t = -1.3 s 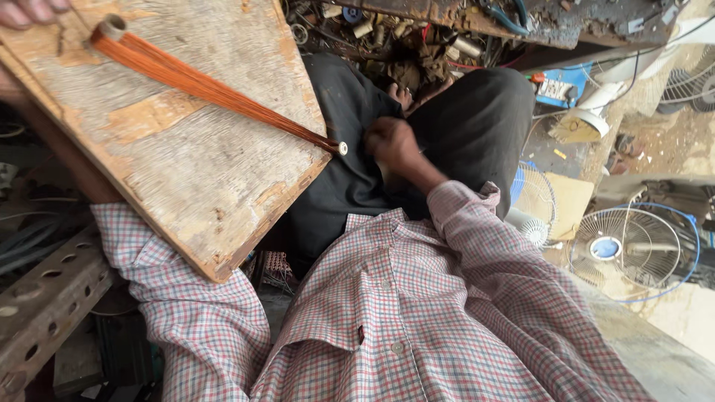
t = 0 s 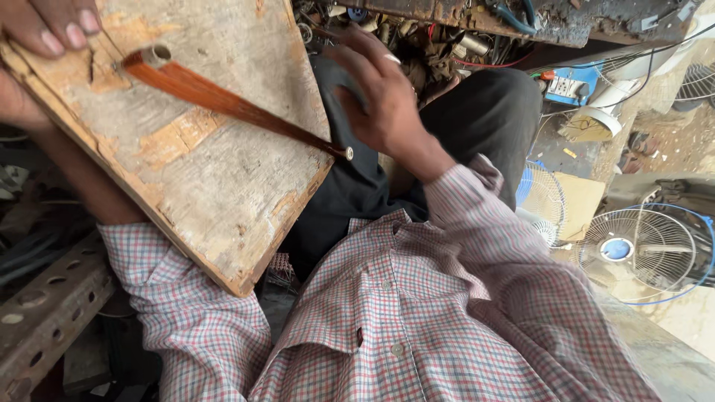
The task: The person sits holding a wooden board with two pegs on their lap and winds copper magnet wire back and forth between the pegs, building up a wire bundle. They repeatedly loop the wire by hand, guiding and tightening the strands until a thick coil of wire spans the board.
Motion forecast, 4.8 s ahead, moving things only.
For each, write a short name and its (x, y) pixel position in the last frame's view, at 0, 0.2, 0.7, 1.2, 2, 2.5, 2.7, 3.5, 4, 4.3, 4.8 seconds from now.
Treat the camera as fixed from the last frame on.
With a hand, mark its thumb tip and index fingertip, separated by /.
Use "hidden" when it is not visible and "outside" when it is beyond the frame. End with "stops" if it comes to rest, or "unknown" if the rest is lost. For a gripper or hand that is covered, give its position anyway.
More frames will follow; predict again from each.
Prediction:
wooden board with two pegs: hidden (180, 116) (179, 114) (197, 126) (204, 125) (210, 129) (213, 130) (219, 143) (217, 135) (223, 143) (226, 146)
copper wire coil: hidden (222, 102) (223, 115) (247, 111) (268, 93) (276, 99) (267, 100) (240, 92) (271, 100) (279, 104) (267, 109)
right hand: (340, 90)/(333, 53) (291, 55)/outside (313, 45)/(319, 51) (345, 169)/(345, 170) (342, 185)/(338, 184) (328, 118)/(349, 116) (334, 197)/(331, 195) (303, 115)/(307, 112) (334, 196)/(332, 196) (308, 34)/(319, 26) (296, 74)/(281, 58)

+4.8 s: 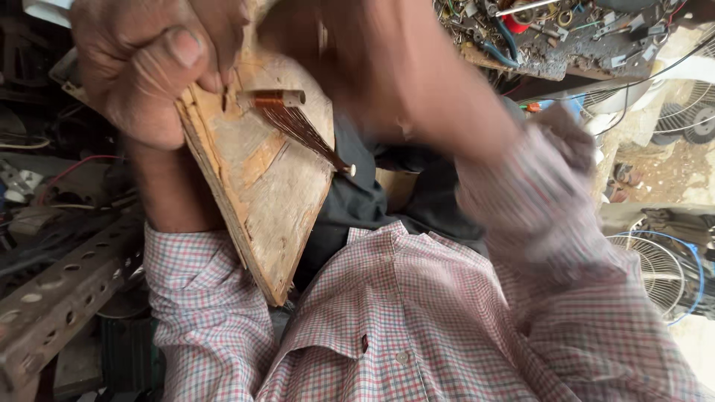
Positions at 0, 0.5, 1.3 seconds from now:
left hand: (177, 34)/(201, 75) (154, 34)/(189, 69) (183, 34)/(204, 81)
right hand: (325, 95)/(313, 81) (342, 214)/(337, 209) (341, 102)/(332, 94)

